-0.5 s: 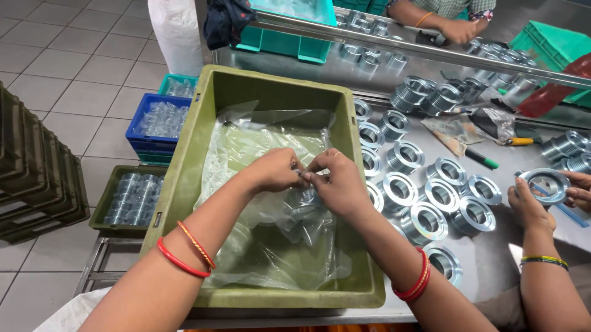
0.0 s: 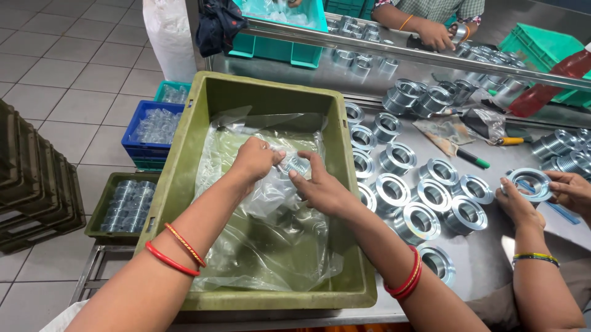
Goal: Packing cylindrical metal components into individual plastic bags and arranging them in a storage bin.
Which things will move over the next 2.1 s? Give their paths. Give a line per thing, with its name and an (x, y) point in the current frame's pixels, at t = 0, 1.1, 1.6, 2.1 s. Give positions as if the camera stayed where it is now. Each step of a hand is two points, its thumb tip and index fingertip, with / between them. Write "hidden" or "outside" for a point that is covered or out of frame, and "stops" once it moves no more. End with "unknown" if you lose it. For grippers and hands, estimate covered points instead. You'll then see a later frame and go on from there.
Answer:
shiny cylindrical metal ring: (295, 169) (348, 175) (478, 244) (466, 243)
small clear plastic bag: (272, 188) (258, 162) (268, 173) (270, 175)
left hand: (284, 153)/(278, 162) (257, 120)/(246, 127) (275, 133)/(262, 140) (282, 138)/(267, 141)
right hand: (292, 173)/(301, 157) (352, 174)/(367, 145) (486, 237)/(497, 233) (473, 238)/(483, 236)

